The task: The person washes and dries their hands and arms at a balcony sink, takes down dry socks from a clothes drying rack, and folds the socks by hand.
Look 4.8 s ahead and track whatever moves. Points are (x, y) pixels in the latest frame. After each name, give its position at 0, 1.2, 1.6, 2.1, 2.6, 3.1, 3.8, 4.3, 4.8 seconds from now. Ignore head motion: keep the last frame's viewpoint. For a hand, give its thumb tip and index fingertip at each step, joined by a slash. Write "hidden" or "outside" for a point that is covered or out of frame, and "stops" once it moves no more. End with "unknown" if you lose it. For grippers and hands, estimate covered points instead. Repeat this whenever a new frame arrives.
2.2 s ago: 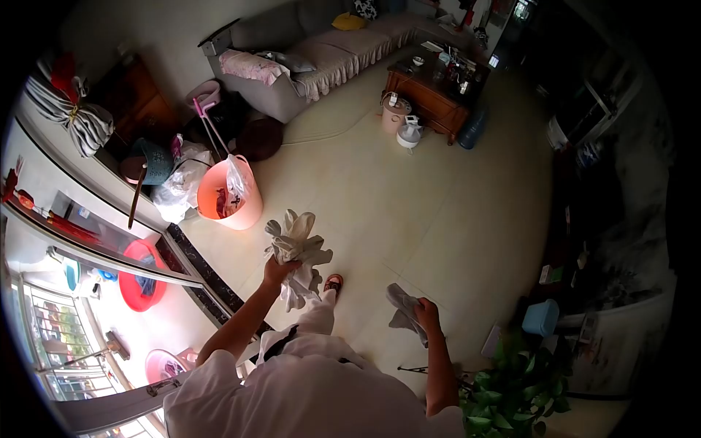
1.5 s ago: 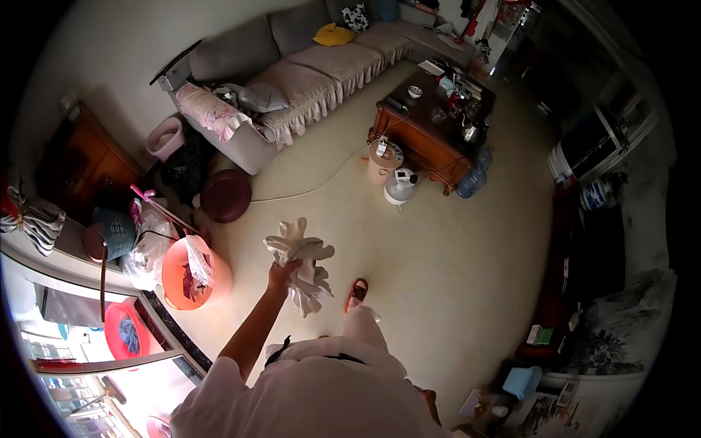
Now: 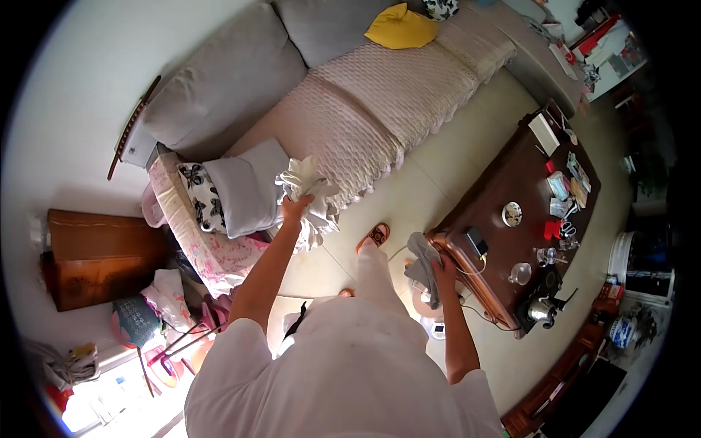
bunch of light-colored socks: (308, 197) (310, 152) stops
pair of gray socks: (423, 266) (391, 104) (368, 48) (381, 21) (362, 33) (265, 134) (223, 222) (214, 223) (241, 211)
left hand: (311, 198)/(300, 191) (367, 98)/(366, 100) (357, 42)/(358, 41) (364, 8)/(363, 10) (326, 52)/(329, 52) (272, 133)/(258, 130) (218, 245)/(229, 243) (228, 238)/(214, 240) (258, 244)/(251, 243)
right hand: (432, 262)/(435, 259) (408, 102)/(406, 100) (389, 56)/(384, 49) (397, 22)/(389, 23) (371, 28)/(362, 23) (292, 121)/(272, 99) (199, 184)/(196, 193) (188, 194)/(186, 198) (240, 190)/(239, 190)

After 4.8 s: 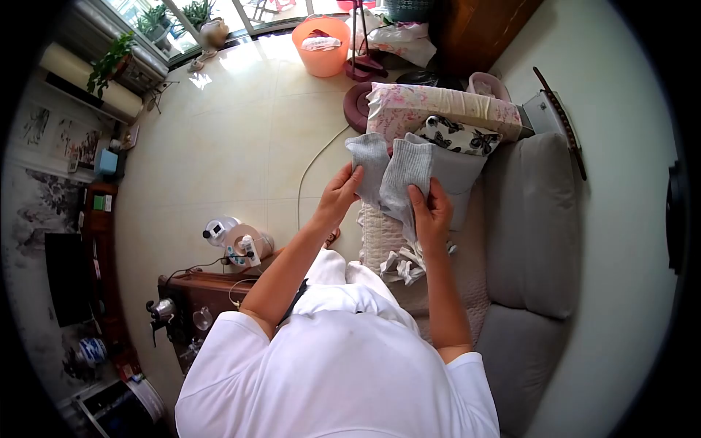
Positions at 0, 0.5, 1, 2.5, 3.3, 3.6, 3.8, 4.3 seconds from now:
pair of gray socks: (394, 175) (316, 212) (257, 266) (279, 306) (291, 295) (304, 293) (303, 287) (317, 287)
left hand: (359, 169)/(368, 161) (327, 223)/(318, 191) (254, 255)/(262, 244) (287, 301)/(285, 299) (302, 287)/(296, 281) (309, 306)/(308, 285) (312, 299)/(308, 278) (317, 281)/(322, 279)
right hand: (409, 189)/(411, 187) (339, 217)/(348, 193) (284, 260)/(287, 259) (311, 274)/(309, 267) (302, 302)/(300, 298) (315, 295)/(318, 292) (315, 293)/(314, 289) (334, 287)/(332, 285)

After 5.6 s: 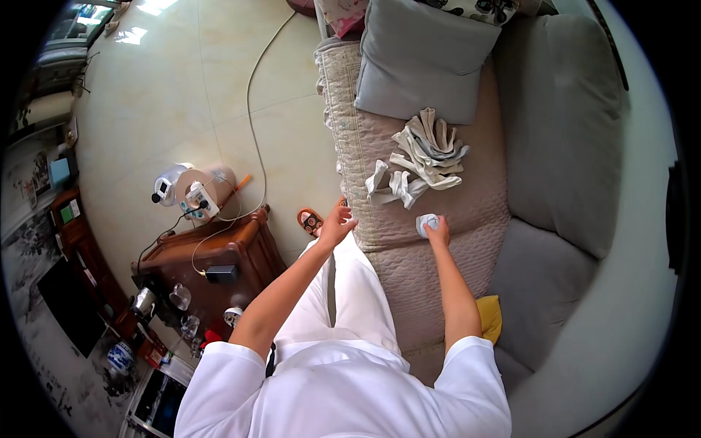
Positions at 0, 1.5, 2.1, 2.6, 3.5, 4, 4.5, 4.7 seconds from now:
pair of white socks: (394, 184) (254, 207) (223, 240) (224, 243) (223, 273) (226, 278) (235, 268) (229, 273)
left hand: (356, 221)/(348, 210) (250, 233)/(249, 217) (195, 264)/(199, 241) (221, 281)/(215, 262) (200, 277)/(218, 256) (229, 269)/(232, 255) (224, 295)/(222, 270) (225, 282)/(219, 261)
right hand: (424, 219)/(436, 215) (260, 238)/(260, 232) (225, 267)/(226, 253) (236, 280)/(233, 245) (254, 301)/(239, 285) (236, 327)/(224, 330) (239, 293)/(242, 282) (229, 312)/(227, 295)

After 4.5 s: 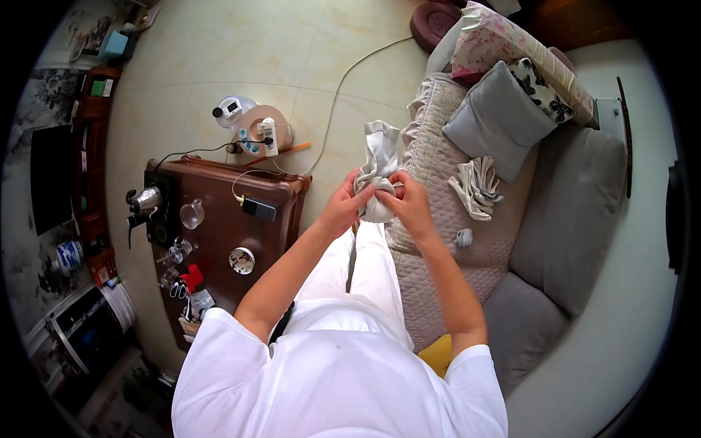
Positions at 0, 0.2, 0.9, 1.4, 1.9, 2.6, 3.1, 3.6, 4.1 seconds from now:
pair of white socks: (378, 175) (372, 176) (381, 172) (392, 172) (396, 189) (392, 179) (401, 180) (410, 174) (405, 187)
left hand: (371, 187)/(371, 169) (362, 182)/(361, 165) (375, 184)/(378, 170) (381, 179)/(385, 162) (384, 213)/(387, 175) (393, 193)/(386, 162) (396, 190)/(398, 173) (407, 192)/(405, 173) (395, 182)/(401, 179)
right hand: (380, 193)/(386, 187) (382, 198)/(392, 183) (385, 183)/(395, 177) (399, 212)/(406, 191) (470, 186)/(461, 177) (403, 203)/(412, 180) (415, 199)/(419, 182) (421, 193)/(422, 193) (437, 186)/(433, 184)

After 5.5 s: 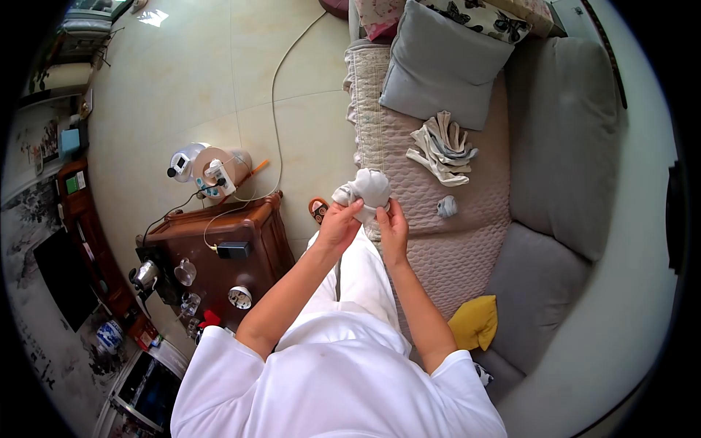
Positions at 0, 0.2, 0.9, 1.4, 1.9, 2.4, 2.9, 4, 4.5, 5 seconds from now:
pair of white socks: (366, 192) (373, 192) (430, 204) (426, 208) stops
pair of cream ribbed socks: hidden hidden hidden (427, 166) (416, 162) (352, 191) (317, 207) (292, 222) (271, 219) (275, 203)
left hand: (359, 199)/(363, 187) (367, 195)/(368, 186) (374, 211)/(372, 206) (371, 205)/(371, 203) (365, 211)/(365, 206) (344, 204)/(344, 201) (304, 211)/(309, 200) (276, 220)/(284, 209) (282, 240)/(279, 213) (250, 202)/(262, 183)
right hand: (380, 209)/(380, 197) (381, 218)/(390, 216) (435, 201)/(448, 191) (442, 192)/(445, 186) (418, 191)/(418, 186) (362, 223)/(358, 210) (326, 249)/(318, 221) (313, 251)/(305, 239) (291, 231)/(287, 202) (302, 248)/(299, 236)

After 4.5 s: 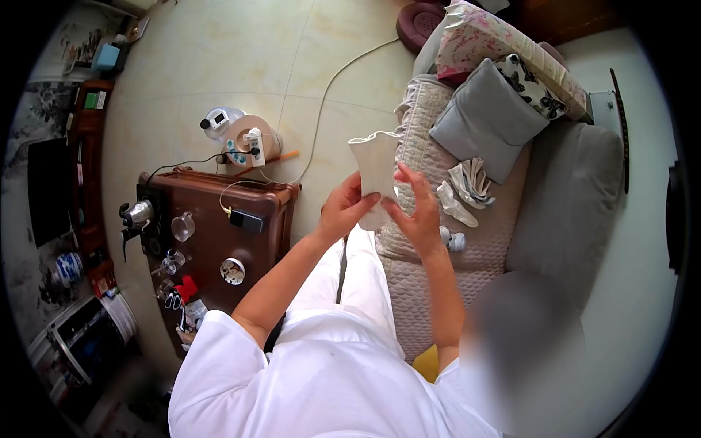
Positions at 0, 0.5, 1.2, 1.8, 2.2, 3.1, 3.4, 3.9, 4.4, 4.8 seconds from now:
pair of cream ribbed socks: (376, 175) (364, 170) (358, 186) (372, 204) (377, 179) (386, 189) (383, 187) (380, 199) stops
left hand: (378, 197)/(382, 174) (347, 158)/(358, 148) (343, 170)/(373, 169) (368, 191)/(382, 180) (368, 197)/(375, 183) (372, 206)/(381, 181) (369, 202)/(377, 178) (368, 199)/(379, 188) (366, 190)/(374, 181) (367, 203)/(374, 186)
right hand: (390, 192)/(400, 164) (371, 219)/(368, 209) (378, 223)/(379, 220) (378, 232)/(377, 223) (376, 212)/(383, 204) (382, 211)/(387, 205) (391, 200)/(392, 199) (387, 203)/(388, 188) (385, 201)/(392, 188) (399, 194)/(393, 191)

